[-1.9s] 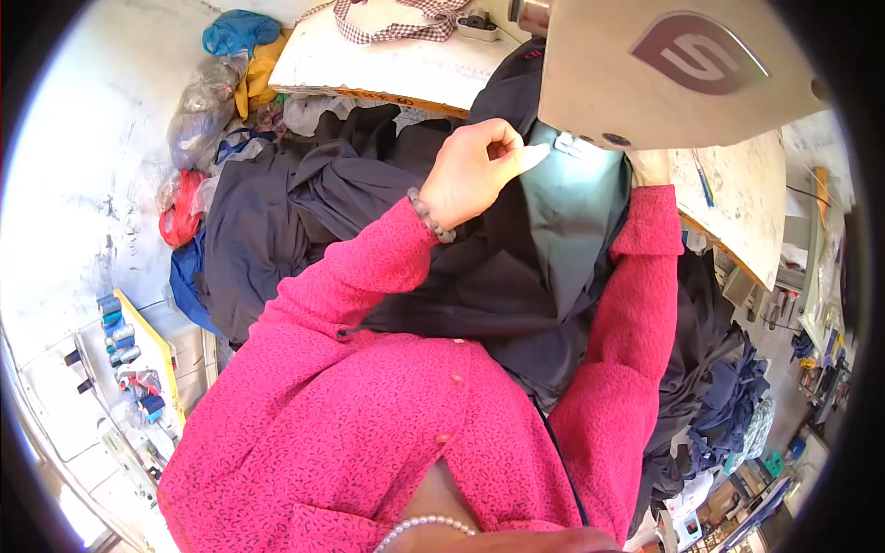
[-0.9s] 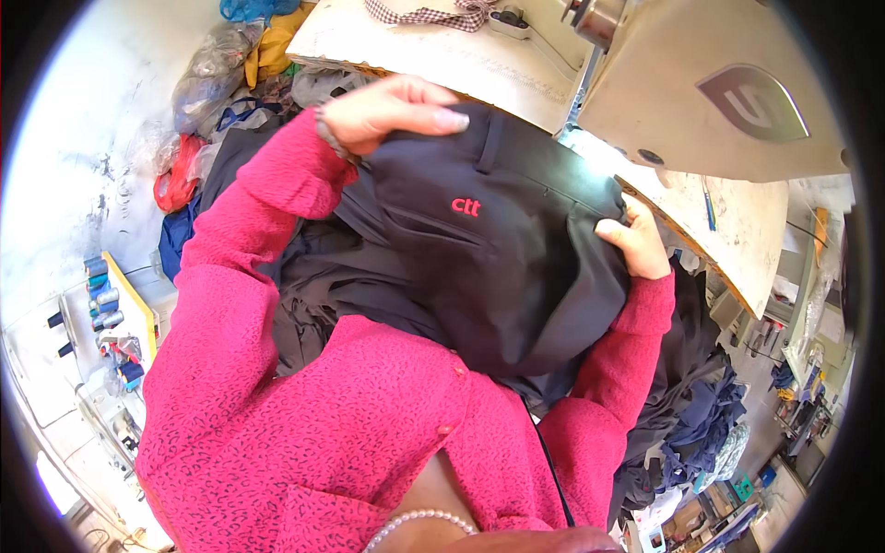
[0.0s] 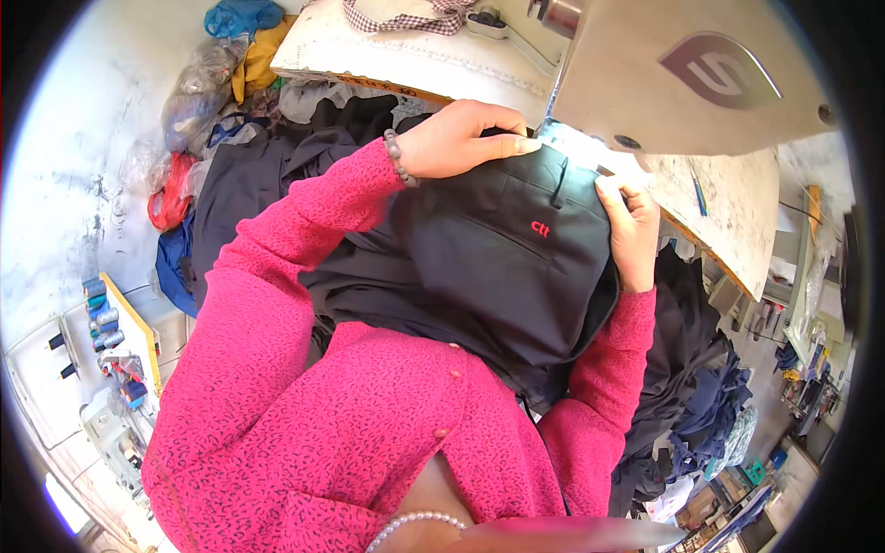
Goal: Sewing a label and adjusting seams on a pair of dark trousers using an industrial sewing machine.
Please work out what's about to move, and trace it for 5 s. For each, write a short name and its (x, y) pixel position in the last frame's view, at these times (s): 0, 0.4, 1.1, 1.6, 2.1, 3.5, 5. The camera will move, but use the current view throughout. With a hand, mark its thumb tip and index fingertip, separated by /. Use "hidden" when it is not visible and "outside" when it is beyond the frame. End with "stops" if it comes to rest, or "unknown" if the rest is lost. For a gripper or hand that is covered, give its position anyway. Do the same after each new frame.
dark trousers with red logo: (501, 263) (502, 255) (500, 255) (500, 254) (502, 256) (510, 243) (505, 247)
left hand: (530, 151)/(509, 145) (532, 135)/(510, 149) (524, 134)/(532, 142) (520, 135)/(526, 148) (523, 134)/(522, 151) (541, 97)/(543, 109) (481, 103)/(481, 112)
right hand: (598, 188)/(596, 189) (601, 178)/(602, 182) (601, 174)/(600, 167) (603, 180)/(600, 178) (602, 185)/(594, 179) (613, 154)/(612, 142) (616, 139)/(612, 133)

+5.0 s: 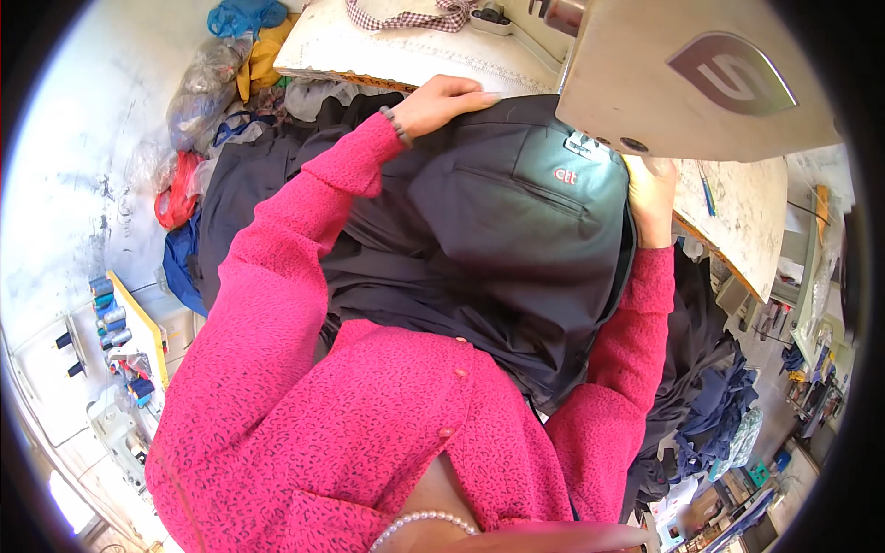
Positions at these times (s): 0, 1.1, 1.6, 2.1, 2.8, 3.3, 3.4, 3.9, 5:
dark trousers with red logo: (512, 249) (517, 262) (517, 258) (515, 257) (516, 259) (515, 259) (516, 261) (501, 295) (492, 314)
left hand: (487, 102)/(488, 112) (541, 156)/(529, 157) (543, 144)/(551, 137) (545, 140)/(553, 137) (533, 142)/(543, 148) (535, 144)/(546, 151) (536, 145)/(546, 151) (497, 218)/(505, 199) (496, 268)/(536, 240)
right hand: (625, 140)/(620, 133) (599, 189)/(594, 181) (607, 177)/(601, 167) (608, 171)/(599, 167) (608, 179)/(599, 169) (607, 183)/(601, 176) (607, 184)/(601, 173) (603, 244)/(602, 242) (545, 292)/(588, 255)

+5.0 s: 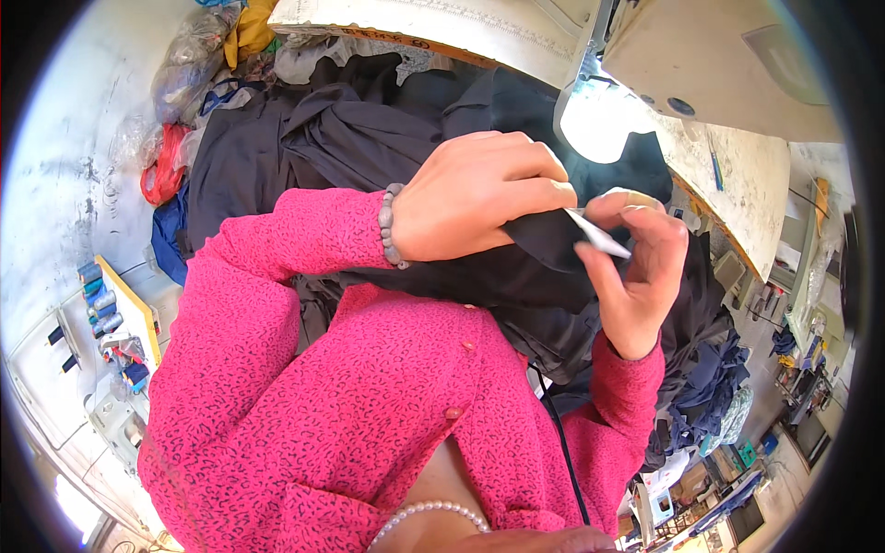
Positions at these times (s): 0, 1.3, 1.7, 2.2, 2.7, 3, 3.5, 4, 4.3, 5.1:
dark trousers with red logo: (519, 274) (539, 261) (536, 227) (537, 208) (540, 212) (539, 214) (531, 213) stops
left hand: (520, 225)/(566, 197) (545, 208)/(562, 197) (567, 108)/(546, 109) (563, 60)/(544, 65) (591, 132)/(594, 73) (595, 139)/(604, 78) (593, 127)/(599, 67) (578, 135)/(583, 60) stops
right hand: (574, 252)/(623, 214) (592, 238)/(623, 227) (625, 173)/(633, 152) (636, 117)/(639, 98) (637, 110)/(640, 89) (636, 108)/(644, 85) (644, 95)/(653, 74) (626, 106)/(651, 78) stops

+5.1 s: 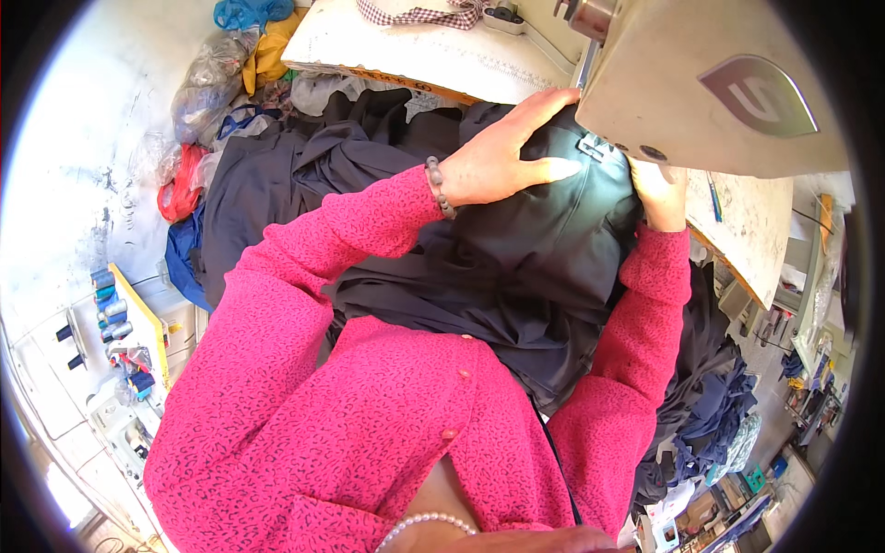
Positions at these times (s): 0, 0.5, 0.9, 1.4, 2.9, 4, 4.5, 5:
left hand: (570, 175)/(573, 100) (565, 174)/(569, 102) (565, 176)/(566, 100) (508, 105)/(504, 118) (558, 142)/(533, 147) (550, 142)/(531, 150) (548, 140)/(512, 147) (561, 146)/(542, 150)

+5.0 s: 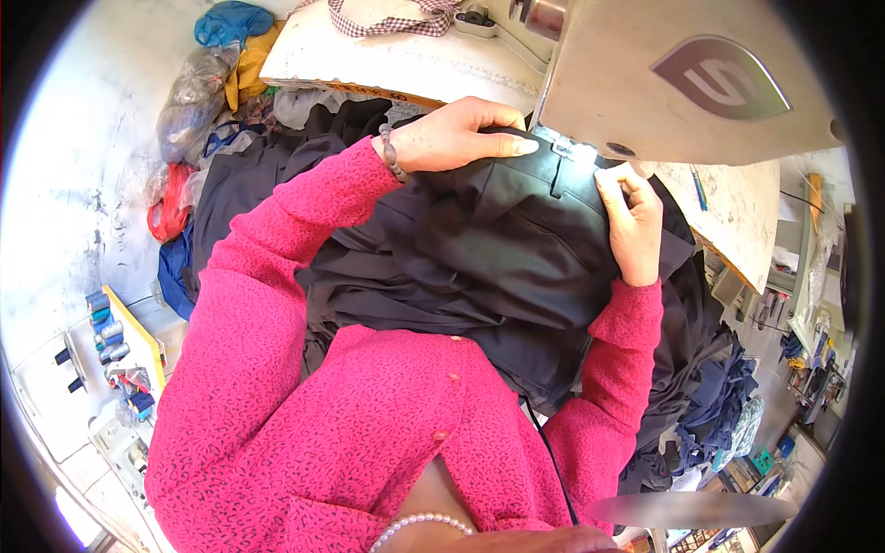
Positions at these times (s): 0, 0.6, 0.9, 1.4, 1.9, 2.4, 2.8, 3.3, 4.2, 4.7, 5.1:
dark trousers with red logo: (503, 260) (505, 247) (504, 245) (505, 245) (506, 245) (506, 245) (502, 245) (472, 233) (510, 297) (495, 263) (497, 261)
left hand: (533, 148)/(515, 154) (539, 104)/(526, 113) (540, 97)/(531, 105) (542, 100)/(541, 100) (540, 99)/(540, 95) (538, 98)/(537, 97) (472, 114)/(479, 133) (286, 43)/(296, 50) (532, 240)/(530, 219) (534, 148)/(513, 160) (528, 144)/(533, 142)
right hand: (603, 177)/(602, 180) (610, 154)/(608, 138) (610, 150)/(609, 135) (611, 145)/(611, 146) (612, 147)/(612, 147) (612, 145)/(611, 143) (609, 147)/(604, 132) (558, 220)/(573, 213) (581, 255)/(600, 246) (594, 182)/(589, 180) (596, 179)/(596, 179)

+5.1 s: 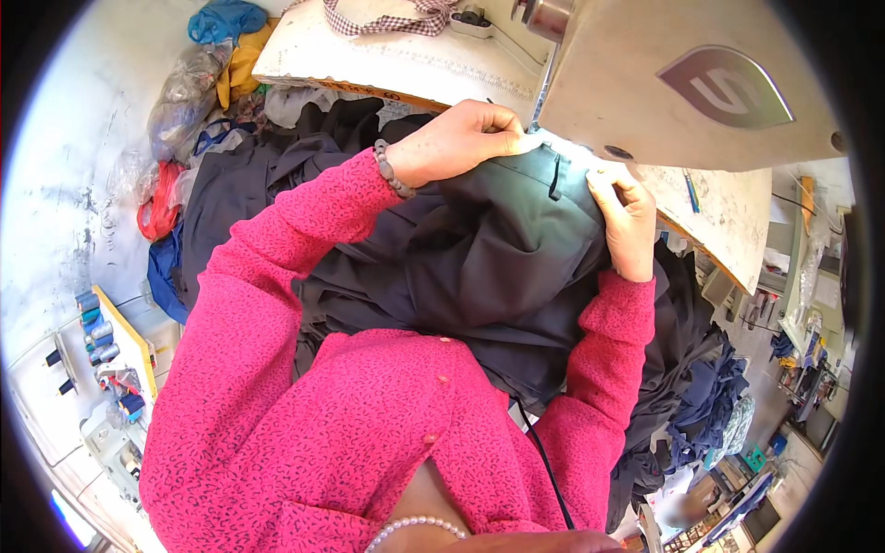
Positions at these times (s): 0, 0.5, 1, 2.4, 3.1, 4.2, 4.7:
left hand: (525, 147)/(529, 145) (527, 145)/(525, 147) (520, 141)/(522, 151) (529, 141)/(526, 142) (535, 112)/(530, 119) stops
right hand: (591, 182)/(590, 182) (593, 179)/(592, 175) (591, 176)/(588, 175) (593, 161)/(596, 171) (600, 142)/(611, 123) (603, 133)/(605, 126) (603, 135)/(601, 126)

